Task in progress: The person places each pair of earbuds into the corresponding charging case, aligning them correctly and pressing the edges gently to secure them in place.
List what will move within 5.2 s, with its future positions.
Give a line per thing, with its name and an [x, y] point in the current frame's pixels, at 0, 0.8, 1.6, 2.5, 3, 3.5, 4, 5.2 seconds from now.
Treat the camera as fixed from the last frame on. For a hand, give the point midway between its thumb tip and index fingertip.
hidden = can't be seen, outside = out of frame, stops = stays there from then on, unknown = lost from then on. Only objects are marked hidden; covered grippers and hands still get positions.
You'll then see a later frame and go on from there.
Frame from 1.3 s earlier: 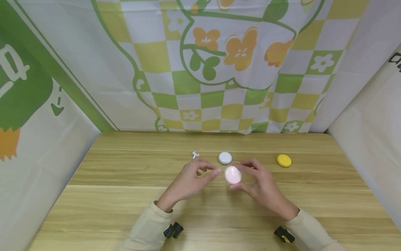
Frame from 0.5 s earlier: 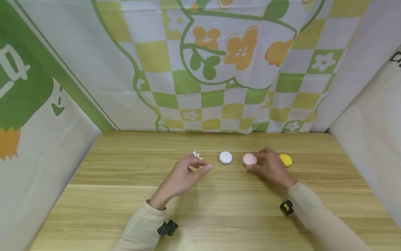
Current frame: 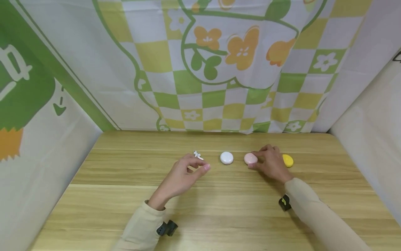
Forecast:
white earbud charging case: [227, 158] [227, 158] [226, 158] [224, 159] [222, 163] [221, 168] [219, 169] [223, 167]
left hand: [204, 166] [189, 164] [179, 165] [187, 164] [199, 162] [209, 165] [210, 167] [215, 165]
right hand: [244, 159] [238, 156] [220, 157] [218, 159] [216, 163] [214, 169] [213, 170] [218, 170]

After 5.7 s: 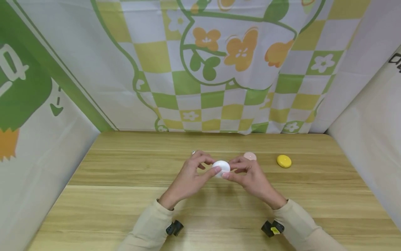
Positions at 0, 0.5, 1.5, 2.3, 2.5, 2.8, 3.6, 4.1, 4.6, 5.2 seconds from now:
white earbud: [193, 153] [193, 153] [193, 153] [192, 157] [191, 159] [189, 160] [188, 160] [190, 159] [189, 161] [185, 161]
left hand: [214, 167] [212, 165] [191, 153] [188, 155] [186, 156] [185, 158] [182, 157] [188, 158] [185, 156] [180, 158]

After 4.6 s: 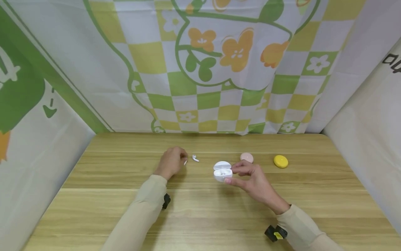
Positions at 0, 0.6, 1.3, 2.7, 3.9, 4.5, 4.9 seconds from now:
white earbud: [185, 162] [182, 162] [181, 161] [200, 160] [217, 168] stops
left hand: [182, 158] [177, 159] [179, 163] [199, 162] [215, 170] stops

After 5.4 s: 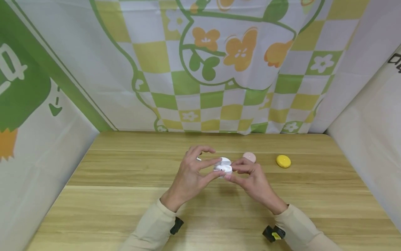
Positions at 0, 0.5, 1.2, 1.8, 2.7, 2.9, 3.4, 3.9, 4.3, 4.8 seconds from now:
white earbud: [199, 159] [199, 159] [199, 159] [198, 157] [197, 167] [197, 167] [199, 167] [202, 167] [203, 163] [205, 158]
left hand: [217, 166] [203, 155] [194, 157] [195, 160] [195, 170] [195, 168] [196, 170] [198, 169] [200, 164] [202, 160]

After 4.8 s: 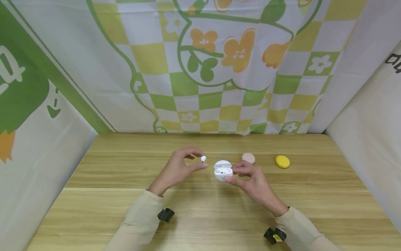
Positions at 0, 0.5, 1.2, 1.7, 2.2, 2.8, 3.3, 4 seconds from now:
white earbud: [203, 160] [218, 164] [223, 169] [224, 171] [224, 172] [223, 171] hidden hidden
left hand: [201, 161] [215, 165] [219, 170] [219, 168] [212, 158] [212, 162] [213, 166] [212, 170]

